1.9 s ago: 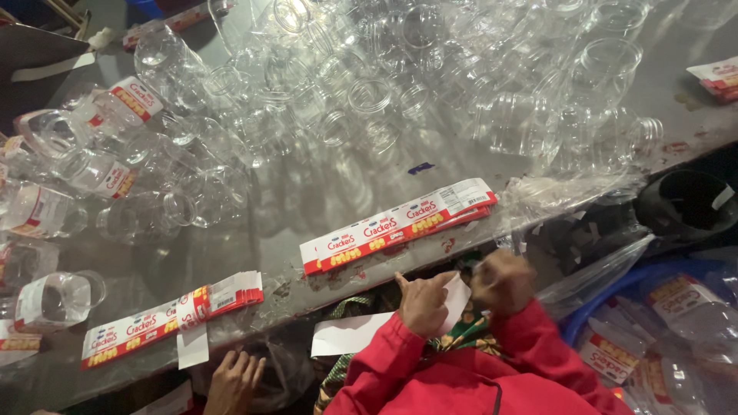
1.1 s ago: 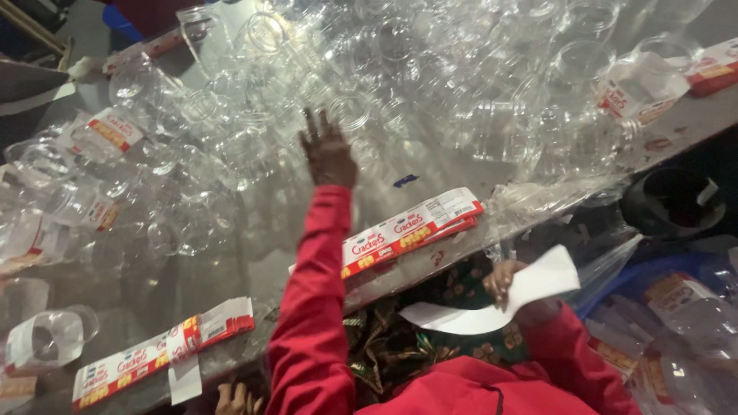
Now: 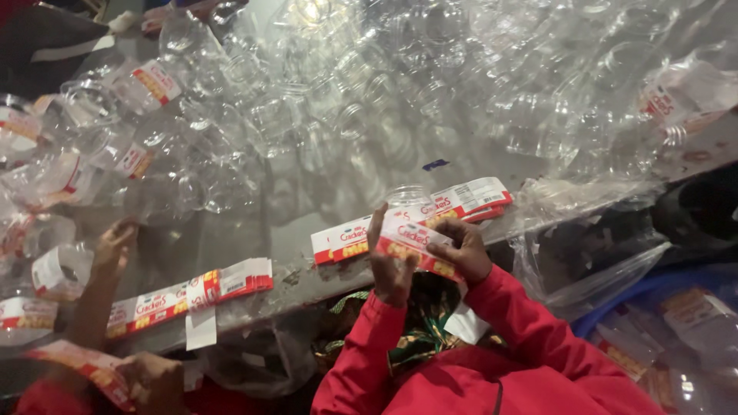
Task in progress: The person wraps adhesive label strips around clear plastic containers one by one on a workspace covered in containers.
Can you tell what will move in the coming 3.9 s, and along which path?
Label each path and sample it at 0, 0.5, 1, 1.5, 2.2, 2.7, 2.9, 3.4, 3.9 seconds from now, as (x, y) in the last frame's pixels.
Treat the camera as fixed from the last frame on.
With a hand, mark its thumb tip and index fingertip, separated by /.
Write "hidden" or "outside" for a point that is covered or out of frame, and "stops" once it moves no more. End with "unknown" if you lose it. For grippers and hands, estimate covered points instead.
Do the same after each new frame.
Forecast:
red and white Crackers label strip: (424, 248) (412, 229) (408, 232) (437, 205) (450, 231) (444, 236) (451, 243) (457, 233) (443, 253)
clear plastic jar: (409, 227) (412, 231) (411, 253) (428, 208) (444, 230) (443, 236) (445, 246) (447, 240) (439, 256)
left hand: (416, 252)/(402, 220) (382, 223)/(389, 227) (371, 231)/(381, 210) (421, 251)/(401, 249) (424, 264)/(408, 263) (423, 269)/(406, 260) (426, 266)/(413, 261) (446, 282)/(429, 277) (450, 289)/(432, 286)
right hand: (431, 240)/(430, 231) (442, 224)/(435, 201) (429, 252)/(430, 225) (450, 245)/(453, 217) (491, 246)/(496, 258) (482, 267)/(489, 273) (465, 297)/(478, 294) (476, 249)/(486, 256) (474, 235)/(465, 213)

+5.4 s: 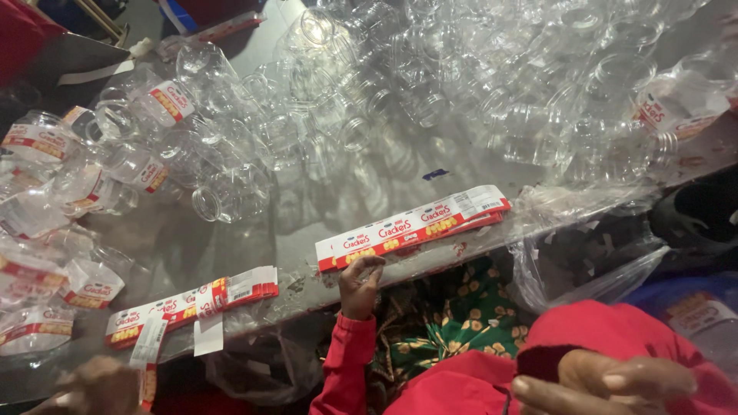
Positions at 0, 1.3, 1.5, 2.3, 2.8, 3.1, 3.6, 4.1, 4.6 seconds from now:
red and white Crackers label strip: (409, 225) (409, 225) (409, 225) (409, 223) (382, 248) (384, 250) (434, 288) (409, 285) (374, 287)
left hand: (379, 267)/(380, 260) (396, 241)/(389, 220) (409, 241)/(400, 216) (351, 216)/(349, 210) (433, 280)/(428, 264) (432, 275)/(433, 267) (428, 272)/(436, 273) (402, 266)/(408, 257) (340, 278)/(341, 267)
right hand: (530, 369)/(538, 353) (453, 219)/(438, 187) (439, 234)/(434, 196) (457, 215)/(459, 208) (440, 271)/(432, 251) (440, 269)/(435, 255) (477, 252)/(472, 243) (480, 242)/(476, 229) (450, 298)/(448, 292)

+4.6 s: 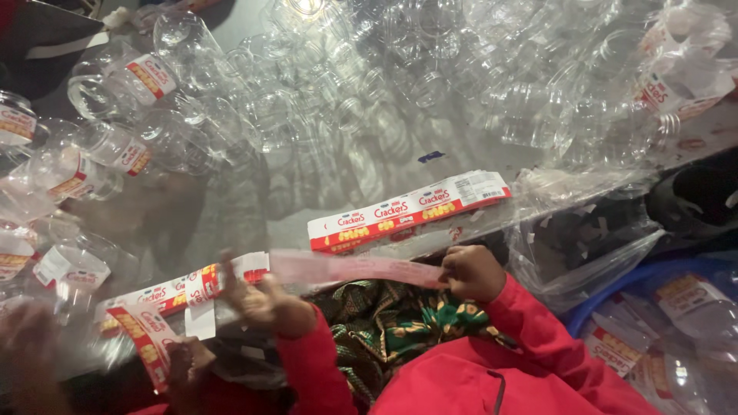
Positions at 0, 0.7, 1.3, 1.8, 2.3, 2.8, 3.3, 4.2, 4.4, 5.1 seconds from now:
red and white Crackers label strip: (369, 270) (369, 272) (377, 307) (384, 259) (384, 255) (380, 241) (376, 215) (379, 223) (382, 248) (489, 252)
left hand: (333, 261)/(334, 250) (438, 277)/(434, 274) (438, 273)/(440, 277) (382, 223)/(382, 228) (375, 232)/(371, 233) (368, 236)/(367, 236) (367, 207)/(364, 212) (372, 203)/(370, 201) (366, 212)/(366, 205) (421, 193)/(414, 166)
right hand: (443, 279)/(442, 274) (451, 264)/(449, 259) (471, 251)/(473, 247) (566, 217)/(560, 208) (514, 14)/outside outside (376, 26)/(371, 1) (395, 197)/(379, 174) (384, 174)/(375, 157) (503, 208)/(499, 212)

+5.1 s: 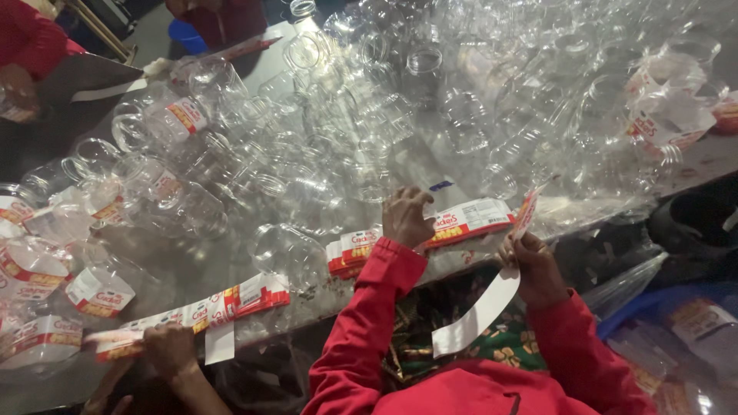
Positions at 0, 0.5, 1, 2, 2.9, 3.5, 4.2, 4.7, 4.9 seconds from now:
red and white Crackers label strip: (505, 282) (493, 287) (446, 275) (446, 251) (451, 251) (449, 248) (453, 329) (436, 319) (439, 317)
clear plastic jar: (413, 179) (439, 238) (442, 261) (453, 276) (435, 261) (434, 258) (293, 246) (324, 217) (324, 217)
left hand: (436, 225)/(429, 200) (421, 256)/(431, 226) (414, 259)/(415, 257) (407, 254)/(404, 245) (433, 278)/(412, 284) (442, 284)/(420, 294) (230, 281)/(228, 261) (441, 308)/(433, 296) (450, 314)/(444, 300)
right hand: (516, 240)/(513, 243) (499, 249)/(494, 246) (452, 276)/(452, 246) (433, 272)/(435, 238) (457, 246)/(462, 243) (485, 255)/(458, 237) (437, 292)/(426, 293) (456, 293)/(443, 278) (467, 304)/(446, 289)

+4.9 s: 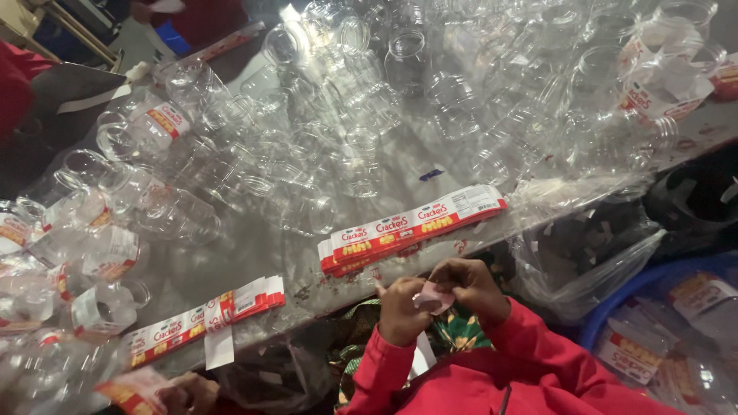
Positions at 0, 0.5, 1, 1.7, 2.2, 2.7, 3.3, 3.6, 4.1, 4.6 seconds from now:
red and white Crackers label strip: (428, 309) (433, 320) (425, 300) (432, 320) (376, 306) (388, 336) (386, 324) (460, 279) (504, 305) (439, 239)
clear plastic jar: (360, 171) (360, 171) (360, 171) (360, 171) (360, 171) (360, 171) (360, 171) (360, 171) (356, 171) (419, 227)
left hand: (438, 306)/(432, 291) (430, 305)/(431, 307) (420, 283)/(424, 274) (430, 315)/(430, 299) (451, 307)/(440, 306) (458, 303)/(451, 312) (446, 294)/(448, 296) (429, 207)/(441, 199) (378, 184)/(351, 152) (400, 228)/(401, 233)
right hand: (456, 295)/(434, 280) (443, 303)/(428, 285) (472, 276)/(458, 267) (450, 314)/(452, 305) (453, 296)/(455, 293) (460, 306)/(461, 300) (538, 261)/(527, 245) (467, 283)/(459, 279) (516, 285)/(502, 272) (450, 244)/(449, 224)

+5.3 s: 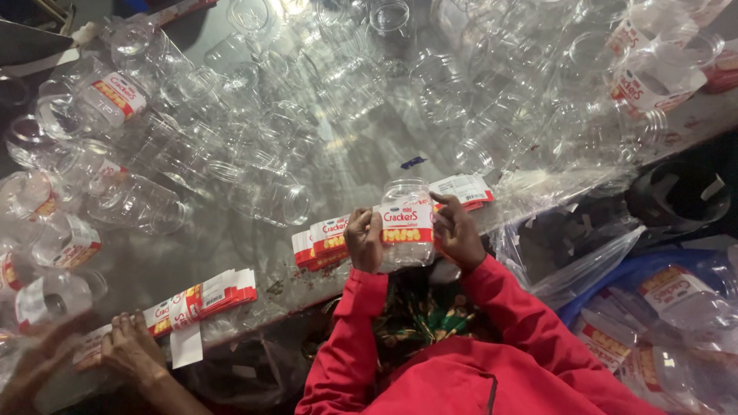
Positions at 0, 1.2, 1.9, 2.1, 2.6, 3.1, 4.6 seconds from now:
red and white Crackers label strip: (407, 224) (429, 218) (444, 243) (431, 252) (360, 148) (362, 161) hidden
clear plastic jar: (407, 225) (426, 227) (434, 254) (420, 256) (354, 157) (352, 165) hidden
red and white Crackers label strip: (340, 231) (340, 231) (340, 231) (340, 231) (340, 231) (340, 231) (406, 211)
left hand: (375, 217)/(379, 221) (423, 261)/(389, 254) (427, 264)/(410, 262) (426, 261)/(408, 261) (366, 164)/(350, 174) (362, 174)/(351, 174) (378, 216)/(376, 214)
right hand: (437, 228)/(430, 196) (442, 267)/(431, 208) (451, 244)/(464, 238) (448, 239)/(449, 229) (459, 187)/(490, 141) (453, 169)/(453, 136) (468, 185)/(460, 186)

